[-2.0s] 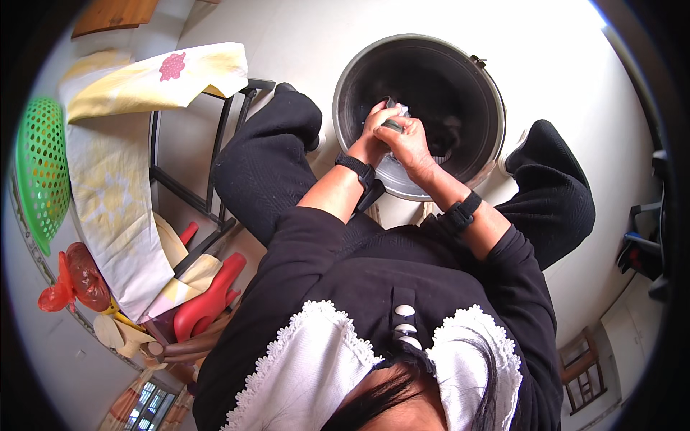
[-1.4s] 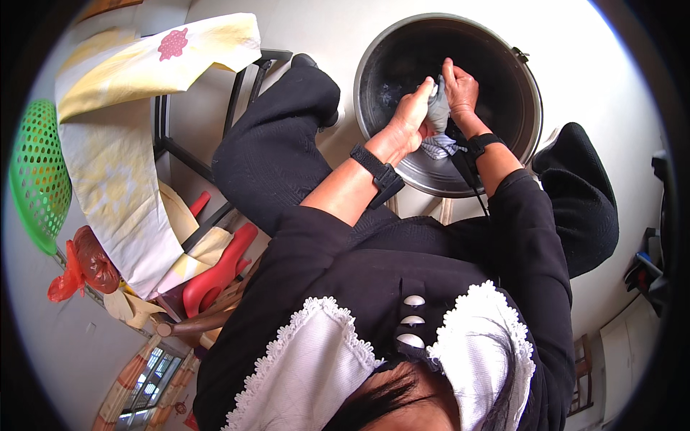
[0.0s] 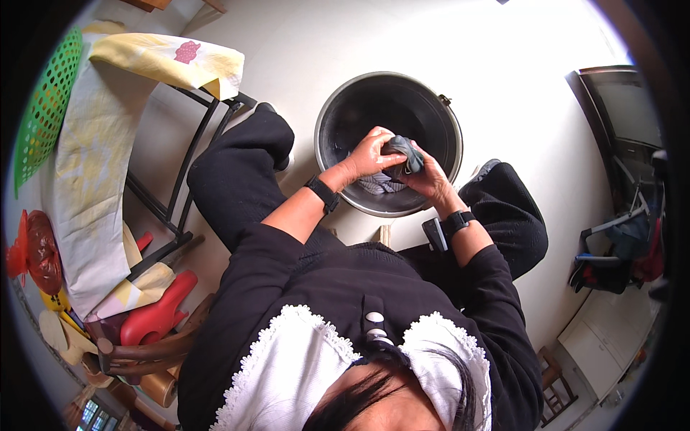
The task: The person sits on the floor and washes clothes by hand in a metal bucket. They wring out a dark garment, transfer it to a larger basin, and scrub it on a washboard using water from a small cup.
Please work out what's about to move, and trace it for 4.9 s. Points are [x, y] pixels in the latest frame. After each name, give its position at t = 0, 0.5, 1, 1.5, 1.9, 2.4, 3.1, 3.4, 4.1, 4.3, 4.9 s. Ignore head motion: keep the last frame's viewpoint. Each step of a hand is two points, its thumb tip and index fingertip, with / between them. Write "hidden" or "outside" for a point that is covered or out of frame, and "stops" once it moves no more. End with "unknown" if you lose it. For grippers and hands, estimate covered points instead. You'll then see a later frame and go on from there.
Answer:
grey-green underwear: [402, 152] [390, 159] [382, 141] [385, 146] [388, 150] [399, 146] hidden hidden [372, 155] [371, 156] [397, 112]
left hand: [403, 159]/[400, 147] [401, 140]/[400, 142] [395, 140]/[388, 141] [374, 116]/[373, 132] [399, 111]/[400, 124] [378, 129]/[423, 115] [392, 138]/[393, 142] [383, 134]/[384, 135] [367, 124]/[374, 127] [367, 124]/[373, 127] [392, 99]/[390, 104]
right hand: [415, 142]/[401, 145] [406, 150]/[377, 153] [367, 167]/[366, 161] [374, 155]/[380, 137] [387, 167]/[396, 152] [403, 139]/[375, 151] [365, 161]/[370, 165] [360, 154]/[364, 153] [360, 157]/[370, 150] [360, 157]/[371, 152] [394, 125]/[393, 111]

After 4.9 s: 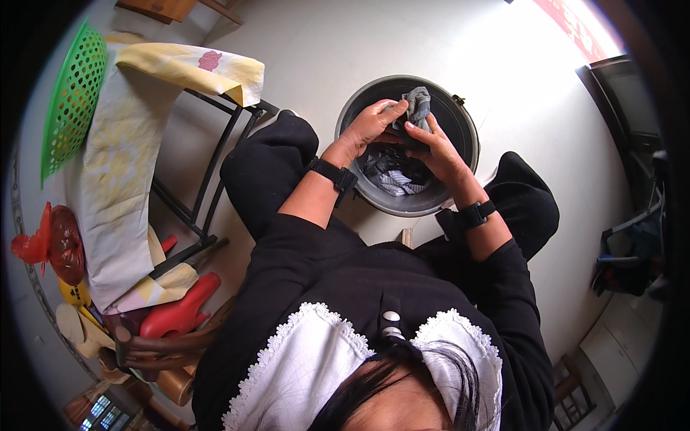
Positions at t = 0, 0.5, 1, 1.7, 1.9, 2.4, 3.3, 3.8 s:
grey-green underwear: [412, 113] [396, 61] [354, 46] [370, 41] [380, 57] [374, 63] [354, 36] [319, 59]
left hand: [406, 100]/[405, 106] [336, 44]/[347, 40] [349, 50]/[357, 28] [295, 27]/[317, 24] [301, 25]/[334, 21] [331, 40]/[380, 51] [277, 24]/[295, 13] [319, 19]/[375, 9]
right hand: [409, 125]/[409, 113] [456, 81]/[446, 77] [398, 59]/[387, 51] [449, 34]/[441, 39] [459, 29]/[446, 34] [365, 108]/[357, 99] outside [348, 46]/[352, 17]

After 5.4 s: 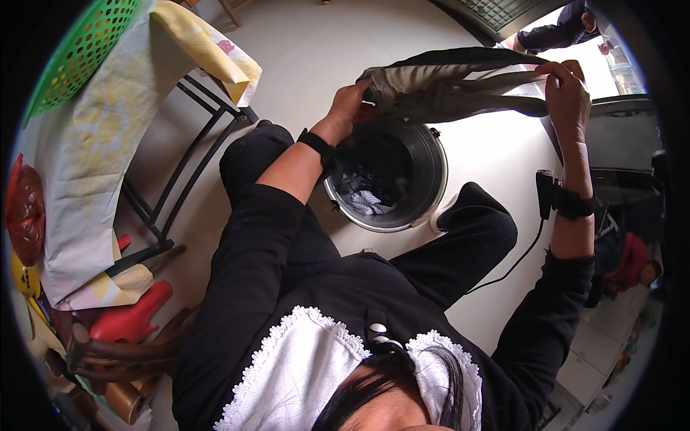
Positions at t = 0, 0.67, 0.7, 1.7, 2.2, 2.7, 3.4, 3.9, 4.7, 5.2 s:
grey-green underwear: [451, 86] [410, 95] [410, 95] [393, 111] [388, 100] [383, 83] [367, 92] [426, 74] [341, 100] [355, 75]
left hand: [372, 80]/[377, 90] [321, 49]/[327, 51] [319, 49]/[324, 50] [306, 49]/[321, 52] [325, 71]/[327, 51] [279, 45]/[294, 19] [397, 65]/[420, 32] [320, 41]/[307, 35] [296, 32]/[299, 27] outside
right hand: [552, 73]/[541, 66] [491, 112]/[488, 98] [489, 112]/[485, 98] [462, 127]/[452, 108] [451, 123]/[445, 102] [461, 98]/[457, 92] [397, 89]/[388, 87] [549, 50]/[526, 38] [505, 91]/[506, 93] [371, 122]/[371, 92]

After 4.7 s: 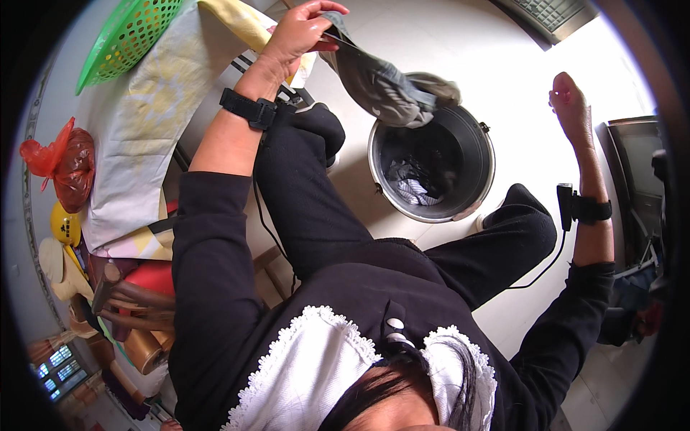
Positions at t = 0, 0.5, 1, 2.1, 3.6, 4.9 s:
grey-green underwear: [386, 84] [396, 59] [350, 72] [439, 78] [472, 115] [467, 128]
left hand: [339, 19]/[343, 14] outside outside [451, 77]/[453, 45] [460, 122]/[468, 96] [465, 125]/[458, 139]
right hand: [552, 87]/[553, 89] [419, 110]/[419, 80] [377, 150]/[370, 123] [463, 55]/[451, 25] [488, 117]/[485, 108] [487, 150]/[490, 137]

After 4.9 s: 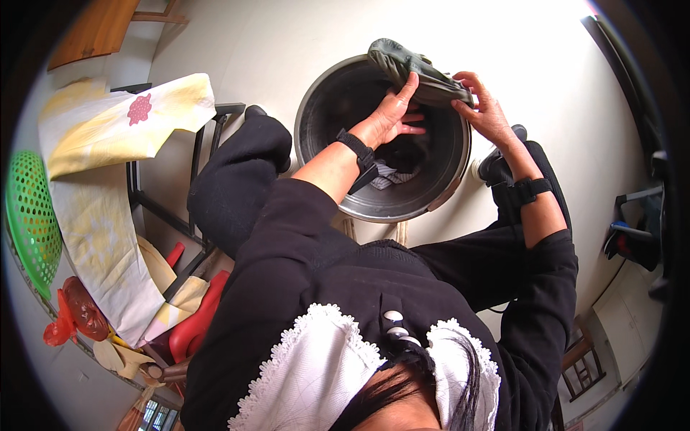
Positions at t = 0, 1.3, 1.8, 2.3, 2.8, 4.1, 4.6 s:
black garment: [401, 154] [388, 142] [383, 144] [357, 147] [350, 127] [358, 122] [352, 134]
small translucent cup: hidden [467, 121] [480, 117] [481, 121] stops
left hand: [415, 77]/[414, 92] [379, 128]/[378, 110] [370, 137]/[372, 126] [344, 113]/[346, 119] [316, 106]/[333, 97] [349, 108]/[350, 86] [248, 86]/[248, 68]
right hand: [456, 100]/[456, 80] [468, 129]/[460, 142] [485, 118]/[484, 137] [456, 94]/[458, 100] [386, 141]/[389, 117] [380, 153]/[391, 128] [439, 119]/[433, 104]

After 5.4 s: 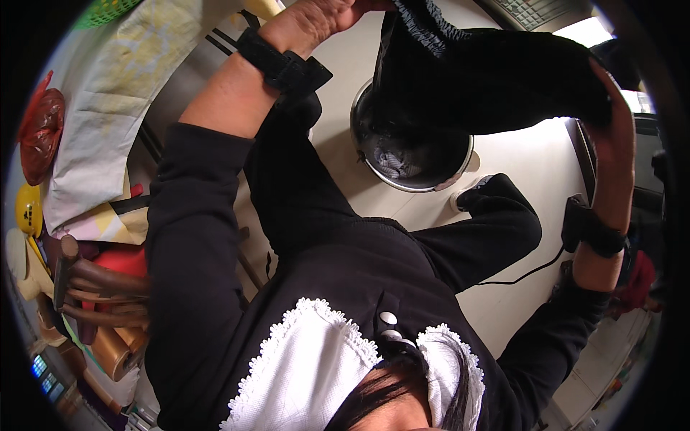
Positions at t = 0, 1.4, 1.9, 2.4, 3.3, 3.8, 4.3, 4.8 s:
black garment: [480, 78] [442, 109] [459, 82] [506, 79] [398, 145] [407, 163] [403, 131] [401, 155]
left hand: outside [453, 52]/[454, 50] outside unknown
right hand: [595, 71]/[580, 58] [481, 128]/[482, 106] [570, 108]/[553, 89] [631, 113]/[619, 90] [410, 176]/[411, 152] [421, 174]/[416, 157] [419, 183]/[406, 163] [411, 155]/[415, 160]

